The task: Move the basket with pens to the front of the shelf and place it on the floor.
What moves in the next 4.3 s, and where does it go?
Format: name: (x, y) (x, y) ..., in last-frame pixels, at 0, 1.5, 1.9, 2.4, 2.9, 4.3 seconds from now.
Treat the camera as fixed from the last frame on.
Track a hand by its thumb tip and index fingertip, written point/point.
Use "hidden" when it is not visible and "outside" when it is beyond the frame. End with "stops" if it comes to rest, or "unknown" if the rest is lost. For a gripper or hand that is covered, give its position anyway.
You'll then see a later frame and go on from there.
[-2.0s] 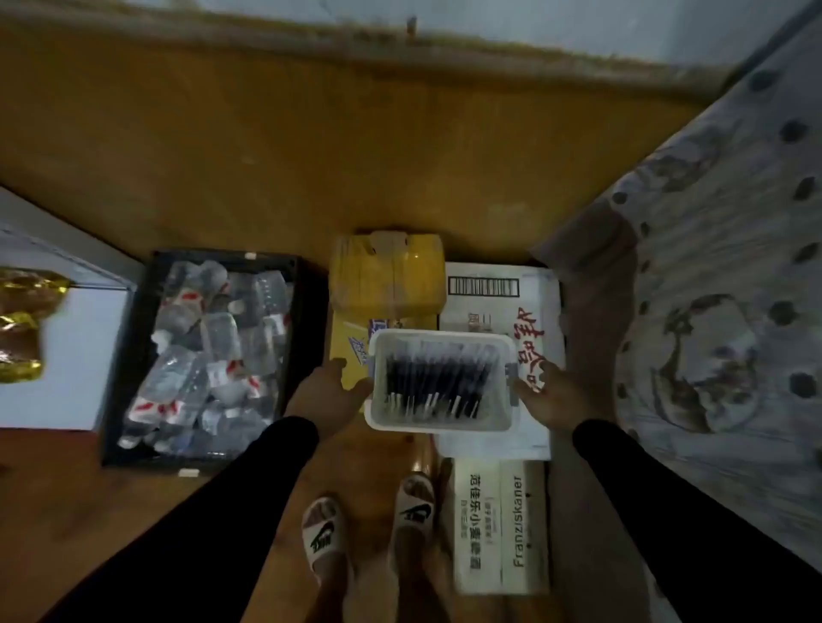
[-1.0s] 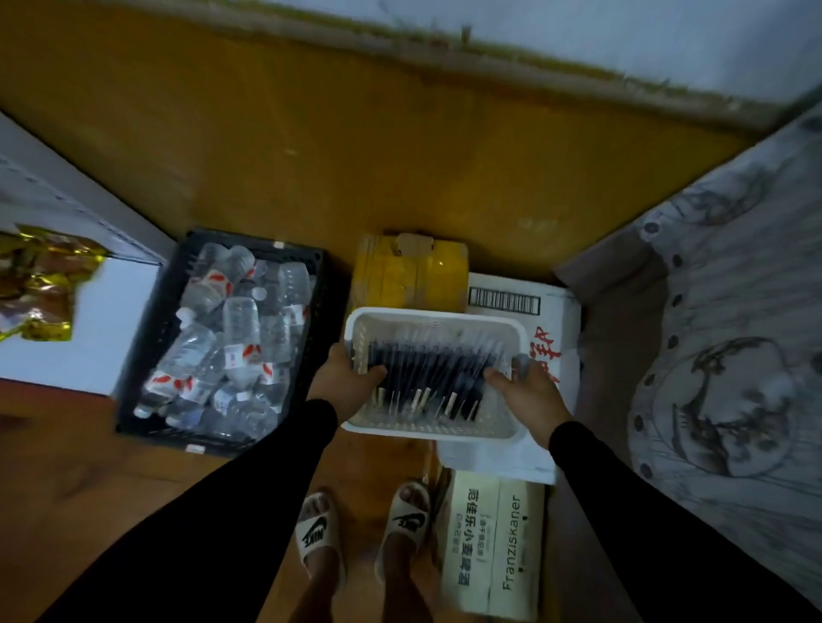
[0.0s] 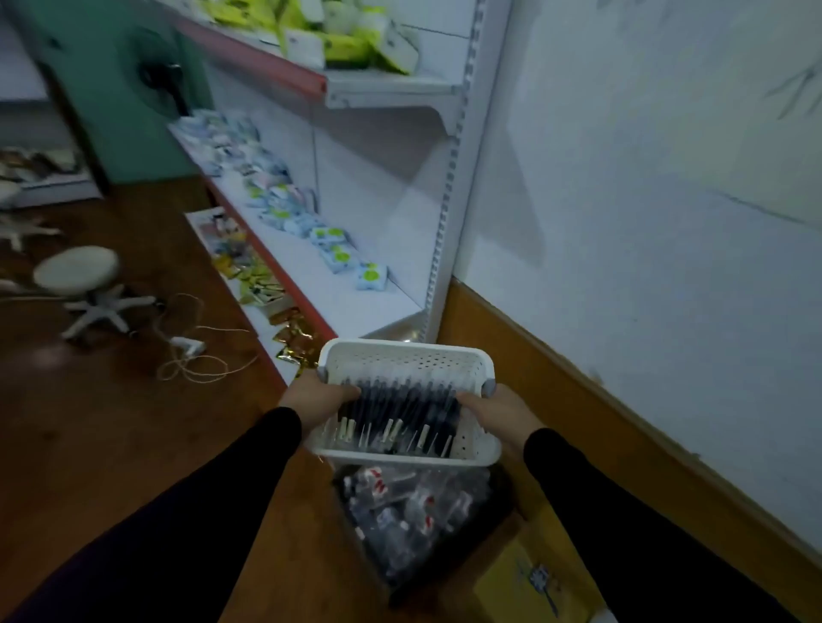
white plastic basket: (405, 402) outside outside outside outside outside
left hand: (361, 390)/(351, 388) outside outside outside outside outside
right hand: (458, 393)/(458, 403) outside outside outside outside outside

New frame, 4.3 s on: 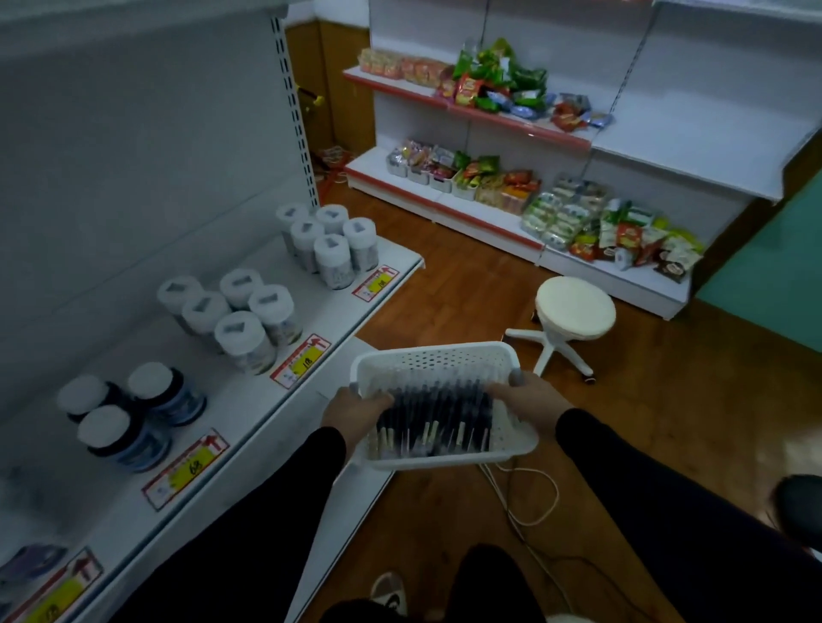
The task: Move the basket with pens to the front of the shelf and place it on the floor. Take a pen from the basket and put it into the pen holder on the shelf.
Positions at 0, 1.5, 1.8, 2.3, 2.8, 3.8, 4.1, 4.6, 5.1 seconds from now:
white plastic basket: (439, 406) (372, 547) (388, 550) (389, 549) (382, 546) stops
left hand: (393, 393)/(384, 398) (342, 572)/(318, 601) (367, 570)/(355, 594) (372, 570)/(352, 585) (367, 571)/(354, 578) (389, 538)/(377, 548) (390, 532)/(380, 543) (390, 534)/(375, 543) (380, 528)/(369, 524)
right hand: (485, 383)/(483, 388) (385, 508)/(390, 497) (395, 517)/(399, 496) (396, 521)/(400, 517) (390, 519)/(393, 515) (384, 529)/(384, 528) (384, 529)/(386, 528) (381, 530)/(386, 535) (368, 527)/(366, 533)

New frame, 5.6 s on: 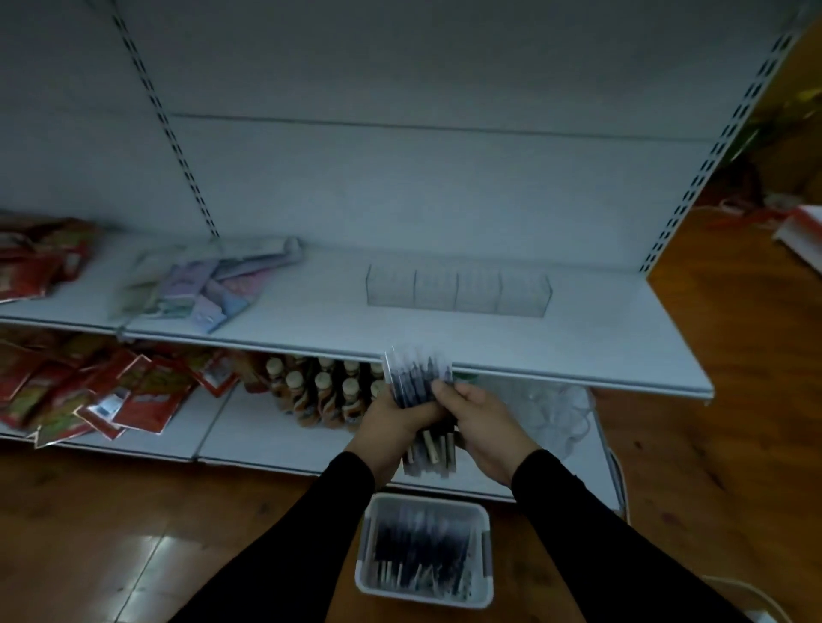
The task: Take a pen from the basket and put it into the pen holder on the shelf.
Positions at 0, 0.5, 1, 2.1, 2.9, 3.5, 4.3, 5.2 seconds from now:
bunch of black pens: (423, 409) (340, 317) (319, 314) (323, 320) (333, 318) (321, 320) (323, 320) (328, 324)
black pen with clear cap: hidden (407, 277) (389, 232) (378, 254) (366, 250) (366, 250) hidden hidden
black pen with clear cap: hidden hidden hidden hidden (351, 306) (379, 234) (372, 257) (366, 248)
left hand: (448, 405)/(450, 385) (360, 311)/(354, 308) (336, 306)/(334, 296) (342, 311)/(342, 304) (353, 308)/(355, 302) (341, 309)/(339, 309) (345, 309)/(342, 309) (352, 319)/(351, 317)
right hand: (431, 385)/(416, 388) (402, 262)/(404, 259) (391, 222)/(391, 219) (381, 253)/(387, 251) (350, 289)/(349, 291) (388, 219)/(388, 221) (380, 247)/(381, 256) (354, 272)/(352, 279)

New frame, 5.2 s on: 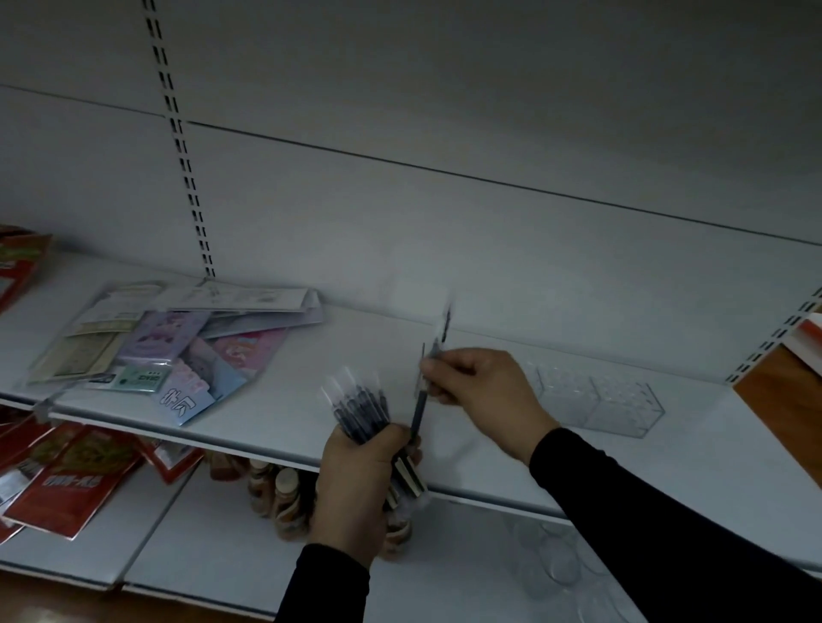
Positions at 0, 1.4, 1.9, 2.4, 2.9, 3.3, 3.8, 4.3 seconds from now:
bunch of black pens: (375, 435) (367, 432) (398, 434) (382, 432) (365, 429) (368, 430) (390, 435) (401, 432)
black pen with clear cap: (424, 389) (439, 348) stops
black pen with clear cap: hidden hidden (421, 434) (488, 338) (467, 311) (453, 336) stops
left hand: (412, 431)/(410, 427) (397, 421)/(395, 418) (436, 426)/(446, 415) (410, 425)/(402, 419) (395, 421)/(386, 420) (399, 424)/(390, 423) (417, 423)/(414, 421) (428, 421)/(426, 410)
right hand: (422, 361)/(420, 371) (441, 337)/(448, 347) (413, 417)/(406, 419) (499, 314)/(495, 327) (474, 296)/(473, 303) (459, 322)/(458, 331) (417, 369)/(420, 388) (414, 403)/(418, 421)

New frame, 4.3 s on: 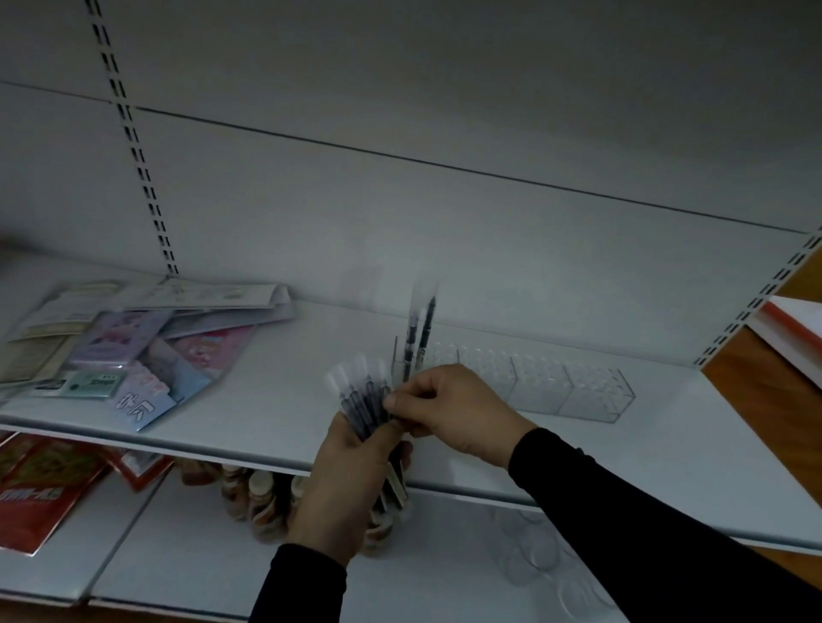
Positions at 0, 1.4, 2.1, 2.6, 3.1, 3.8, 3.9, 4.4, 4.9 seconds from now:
bunch of black pens: (372, 428) (349, 423) (366, 426) (354, 425) (351, 425) (355, 426) (361, 426) (398, 432) (385, 426)
black pen with clear cap: (390, 424) (424, 337) (423, 337) (423, 337) (423, 337) hidden hidden hidden hidden
black pen with clear cap: hidden hidden (386, 420) (454, 314) (439, 321) (425, 346) stops
black pen with clear cap: hidden hidden hidden hidden hidden hidden hidden (423, 421) (478, 341)
left hand: (400, 415)/(398, 405) (375, 408)/(374, 405) (398, 414)/(407, 403) (381, 416)/(382, 416) (377, 416)/(380, 415) (381, 415)/(379, 411) (386, 416)/(386, 414) (434, 421)/(441, 407) (415, 421)/(410, 417)
right hand: (385, 398)/(390, 416) (434, 324)/(430, 327) (383, 398)/(376, 409) (471, 291)/(462, 300) (451, 298)/(445, 314) (438, 333)/(440, 354) (432, 345)/(431, 369) (418, 412)/(416, 426) (486, 313)/(478, 328)

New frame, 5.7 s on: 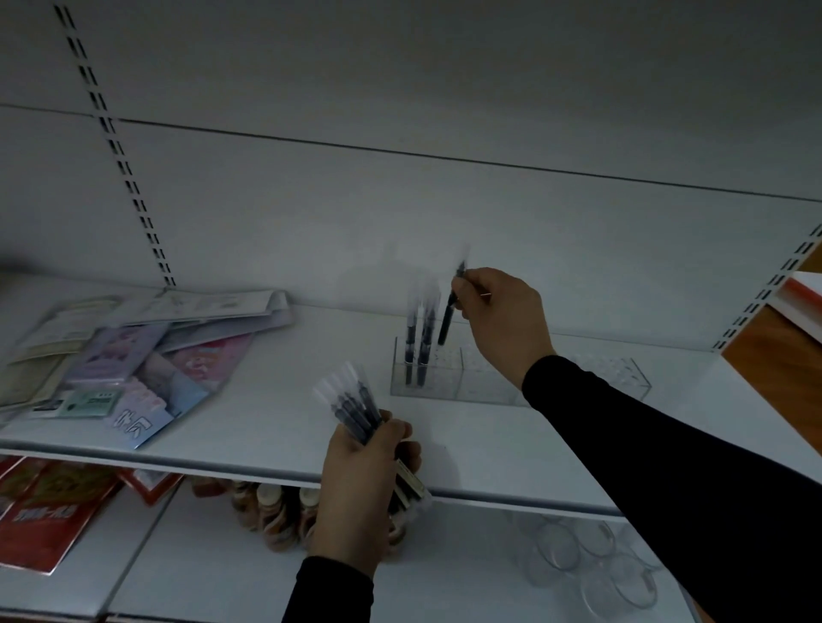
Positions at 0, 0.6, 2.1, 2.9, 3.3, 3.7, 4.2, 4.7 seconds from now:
bunch of black pens: (369, 432) (370, 433) (371, 435) (363, 432) (363, 432) (370, 433) (388, 434) (374, 439)
black pen with clear cap: (452, 301) (442, 328) (443, 317) hidden hidden hidden hidden hidden
black pen with clear cap: hidden hidden (429, 390) (455, 309) (442, 329) stops
black pen with clear cap: hidden hidden hidden hidden hidden hidden (405, 414) (443, 374)
left hand: (398, 418)/(395, 416) (399, 421)/(398, 419) (404, 424)/(411, 424) (387, 422)/(390, 419) (390, 424)/(392, 420) (397, 419)/(399, 419) (419, 428)/(426, 414) (404, 427)/(407, 423)
right hand: (461, 277)/(455, 293) (450, 309)/(450, 325) (438, 343)/(433, 355) (471, 280)/(464, 279) (455, 306)/(455, 327) (453, 317)/(447, 322) (403, 389)/(397, 397) (453, 333)/(446, 348)

